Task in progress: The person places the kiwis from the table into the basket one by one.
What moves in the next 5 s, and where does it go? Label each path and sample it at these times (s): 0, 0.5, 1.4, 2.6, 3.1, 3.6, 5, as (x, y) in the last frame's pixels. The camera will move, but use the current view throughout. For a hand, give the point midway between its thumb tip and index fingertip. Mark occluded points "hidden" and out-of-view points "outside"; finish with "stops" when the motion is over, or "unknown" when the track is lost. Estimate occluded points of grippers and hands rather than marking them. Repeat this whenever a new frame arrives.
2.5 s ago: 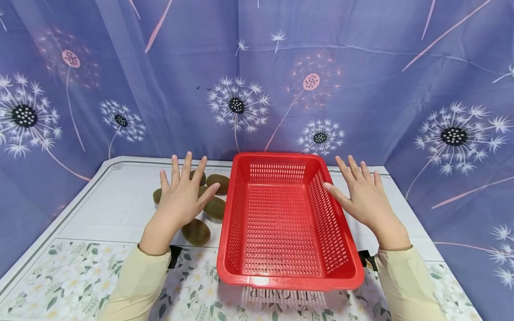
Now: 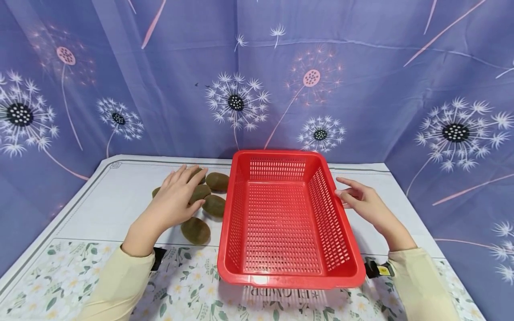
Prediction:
brown kiwi: (195, 231) (195, 231) (195, 231) (197, 230) (197, 226) (199, 210) (257, 216)
left hand: (208, 185) (203, 199) (197, 223) (197, 230) (196, 226) (200, 211) (258, 217)

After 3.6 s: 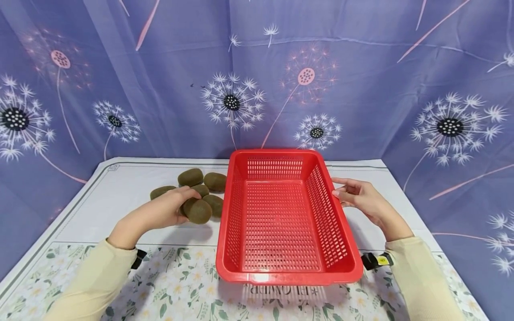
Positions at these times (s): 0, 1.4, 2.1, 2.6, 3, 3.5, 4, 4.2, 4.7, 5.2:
brown kiwi: (197, 210) (254, 215) (266, 243) (265, 251) (265, 252) stops
left hand: (197, 211) (255, 216) (265, 245) (266, 252) (265, 253) (266, 250) (266, 221) (252, 198) (221, 183) (215, 200)

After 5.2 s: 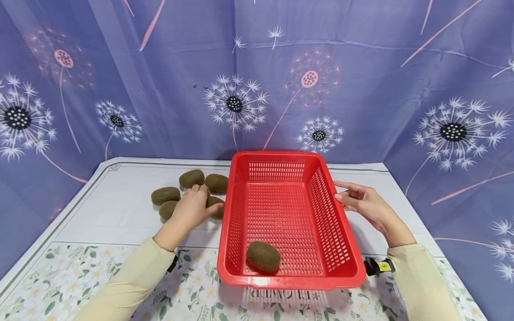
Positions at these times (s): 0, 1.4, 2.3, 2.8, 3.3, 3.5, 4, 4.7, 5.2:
brown kiwi: (214, 207) (216, 204) (213, 185) (228, 177) (247, 188) (254, 196) (258, 213) (256, 224) (255, 225)
left hand: (217, 201) (221, 208) (216, 188) (232, 178) (250, 188) (257, 195) (262, 215) (259, 222) (256, 203)

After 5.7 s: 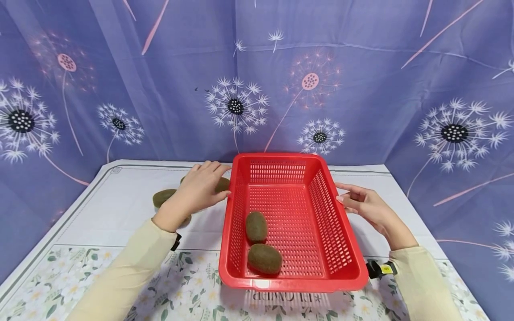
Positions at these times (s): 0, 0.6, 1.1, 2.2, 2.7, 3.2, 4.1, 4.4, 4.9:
brown kiwi: (198, 199) (198, 199) (199, 196) (201, 193) (206, 182) (215, 169) (257, 155) (273, 161) (300, 177)
left hand: (233, 181) (210, 178) (204, 195) (204, 194) (207, 185) (218, 173) (259, 158) (275, 164) (301, 181)

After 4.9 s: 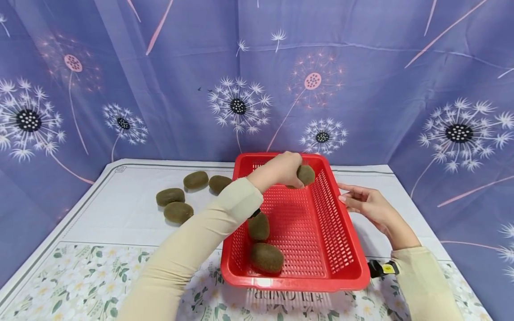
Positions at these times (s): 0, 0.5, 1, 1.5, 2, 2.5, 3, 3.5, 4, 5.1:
brown kiwi: (302, 177) (311, 199) (311, 215) (310, 222) (310, 230) stops
left hand: (303, 181) (313, 203) (316, 218) (316, 224) (314, 215) (303, 196) (278, 169) (244, 152) (228, 160) (225, 182)

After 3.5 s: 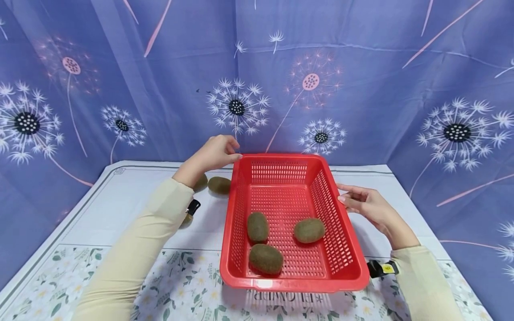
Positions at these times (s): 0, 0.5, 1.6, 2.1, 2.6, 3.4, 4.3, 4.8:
brown kiwi: (219, 185) (219, 185) (223, 185) (223, 184) (221, 182) (217, 173) (228, 156) (249, 152)
left hand: (243, 153) (227, 161) (224, 183) (224, 184) (221, 184) (219, 176) (231, 159) (254, 154)

